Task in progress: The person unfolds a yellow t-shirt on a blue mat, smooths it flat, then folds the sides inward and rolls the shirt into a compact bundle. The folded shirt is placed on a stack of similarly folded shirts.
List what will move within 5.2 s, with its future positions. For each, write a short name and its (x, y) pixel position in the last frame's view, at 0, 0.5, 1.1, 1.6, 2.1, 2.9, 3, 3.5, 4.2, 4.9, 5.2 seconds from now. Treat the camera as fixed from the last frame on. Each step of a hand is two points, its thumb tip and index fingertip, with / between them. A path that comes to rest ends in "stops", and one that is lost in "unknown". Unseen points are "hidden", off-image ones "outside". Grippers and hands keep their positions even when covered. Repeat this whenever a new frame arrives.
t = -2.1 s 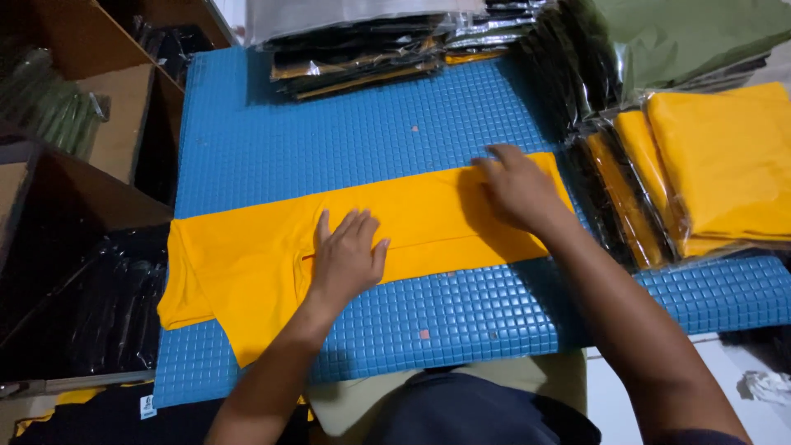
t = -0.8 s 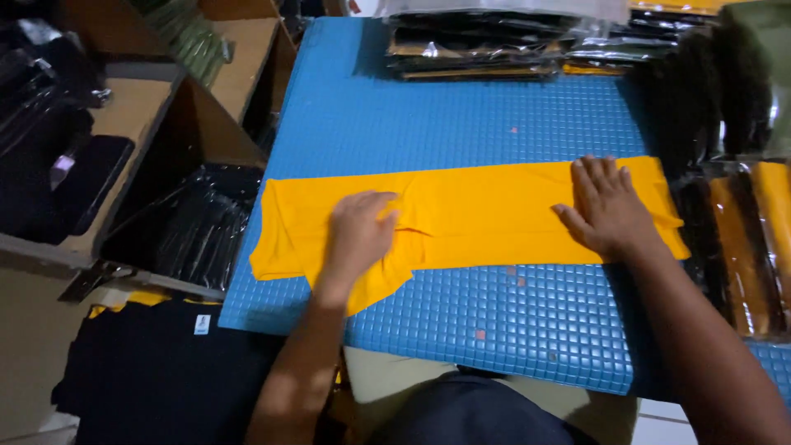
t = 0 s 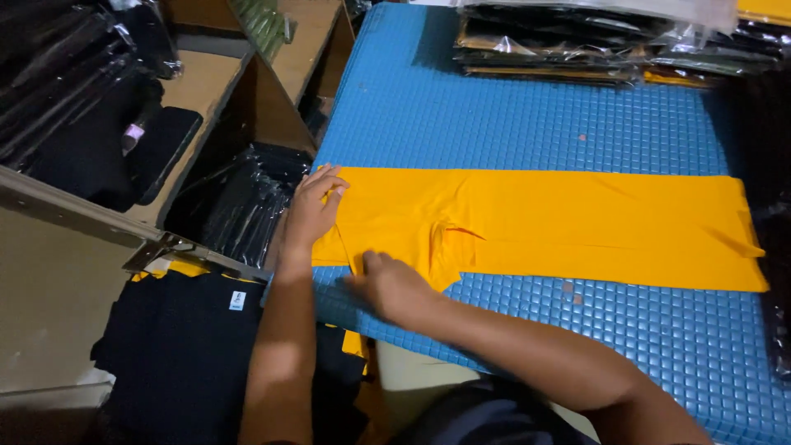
yellow t-shirt: (519, 225) (526, 225) (534, 225) (526, 224) (524, 223) (536, 223) (539, 223) (527, 227) (524, 229) (530, 224) (532, 224)
left hand: (340, 191)/(347, 188) (342, 194)/(344, 186) (350, 186)/(355, 174) (332, 209)/(346, 201) (339, 226)/(354, 226) (378, 181)/(378, 182) (373, 186)/(378, 183) (364, 261)/(382, 254) (384, 252)/(396, 253) (381, 176)/(363, 190) (385, 178)/(365, 184)
right hand: (346, 281)/(365, 271) (432, 168)/(423, 179) (448, 219)/(457, 172) (364, 286)/(351, 277) (391, 256)/(383, 242) (448, 221)/(454, 173) (452, 233)/(447, 171) (437, 241)/(412, 220) (428, 312)/(426, 256) (460, 239)/(449, 199) (459, 238)/(459, 198)

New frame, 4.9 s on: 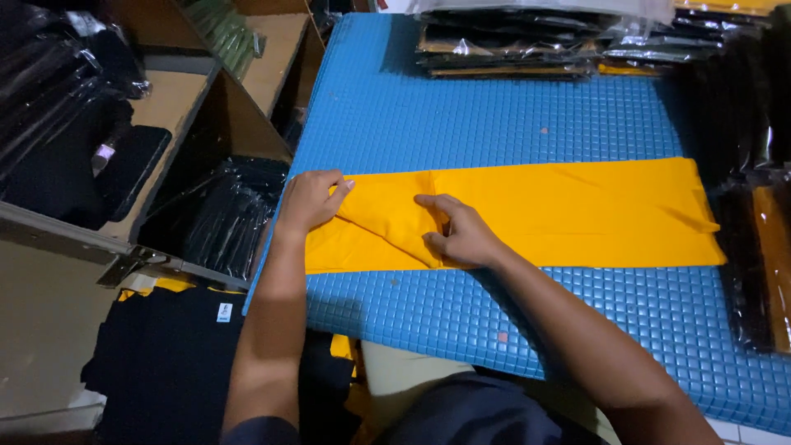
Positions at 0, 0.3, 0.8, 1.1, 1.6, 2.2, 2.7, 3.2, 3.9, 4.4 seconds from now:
yellow t-shirt: (497, 216) (499, 216) (499, 215) (497, 218) (501, 217) (501, 216) (467, 220) (466, 217) (465, 221) (475, 221)
left hand: (351, 180)/(336, 195) (357, 183)/(339, 190) (403, 198)/(390, 183) (417, 217)/(413, 191) (381, 206)/(360, 182) (383, 205)/(358, 178) (399, 225)/(389, 188) (435, 221)/(426, 182) (530, 252)/(521, 205) (627, 268)/(625, 230)
right hand: (430, 235)/(418, 197) (429, 234)/(427, 196) (428, 222)/(435, 190) (430, 228)/(439, 183) (411, 248)/(414, 199) (425, 227)/(435, 179) (549, 223)/(562, 174) (642, 207)/(698, 188) (670, 224)/(672, 190) (682, 233)/(684, 184)

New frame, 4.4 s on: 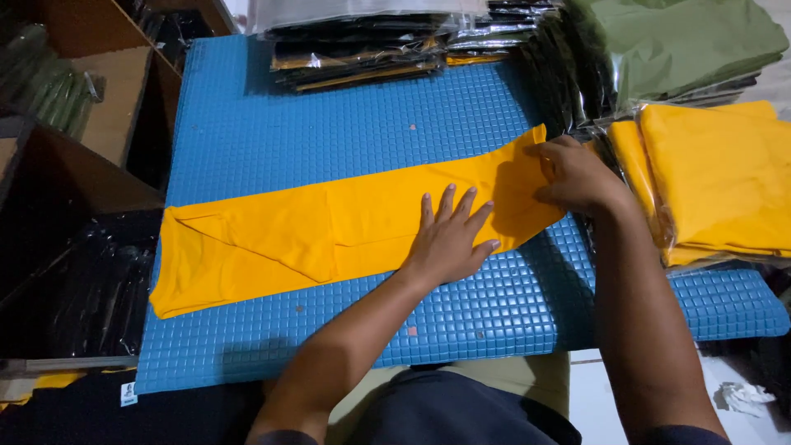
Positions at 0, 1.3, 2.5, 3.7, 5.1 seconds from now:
yellow t-shirt: (365, 229) (337, 237) (327, 239) stops
left hand: (499, 240)/(492, 205) (432, 214)/(411, 188) (446, 252)/(440, 234) (515, 309)/(490, 266) (501, 288)/(469, 231)
right hand: (536, 198)/(529, 155) (462, 190)/(458, 172) (414, 172)/(423, 156) (386, 188)/(383, 157) (454, 184)/(459, 147)

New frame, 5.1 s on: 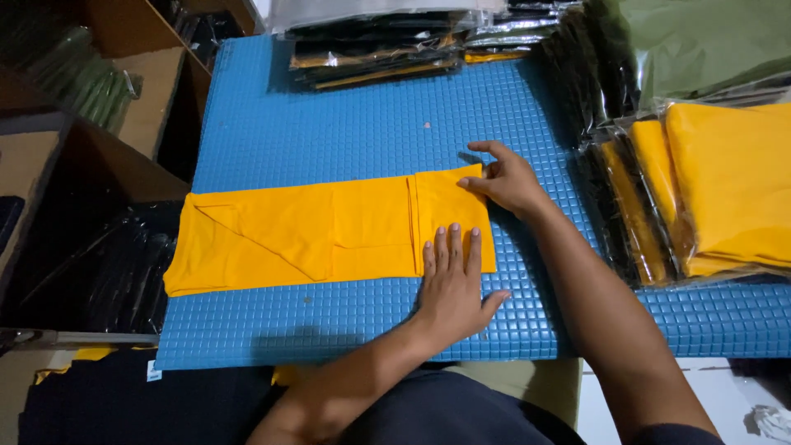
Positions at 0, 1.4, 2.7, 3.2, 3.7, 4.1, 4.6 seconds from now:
yellow t-shirt: (336, 231) (360, 218) (359, 195) (340, 212) (338, 213) (358, 224) (371, 217)
left hand: (507, 291)/(477, 231) (433, 328)/(429, 313) (279, 199)/(290, 202) (268, 222)/(258, 217) (266, 223)/(263, 218) (285, 218)/(274, 203) (302, 193)/(297, 179)
right hand: (464, 184)/(470, 146) (507, 273)/(481, 260) (332, 102)/(338, 118) (333, 167)/(318, 165) (331, 175)/(312, 161) (357, 188)/(345, 166) (393, 182)/(379, 150)

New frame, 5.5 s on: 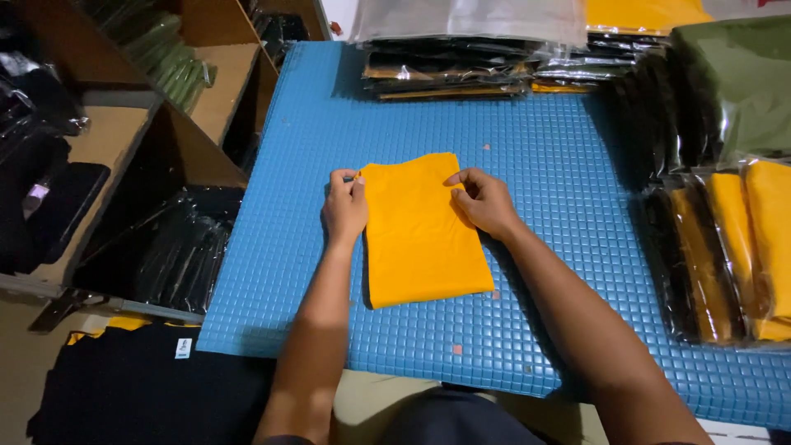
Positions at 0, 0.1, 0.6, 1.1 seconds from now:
left hand: (357, 179)/(353, 174) (364, 181)/(352, 176) (365, 182)/(358, 173) (371, 189)/(360, 171)

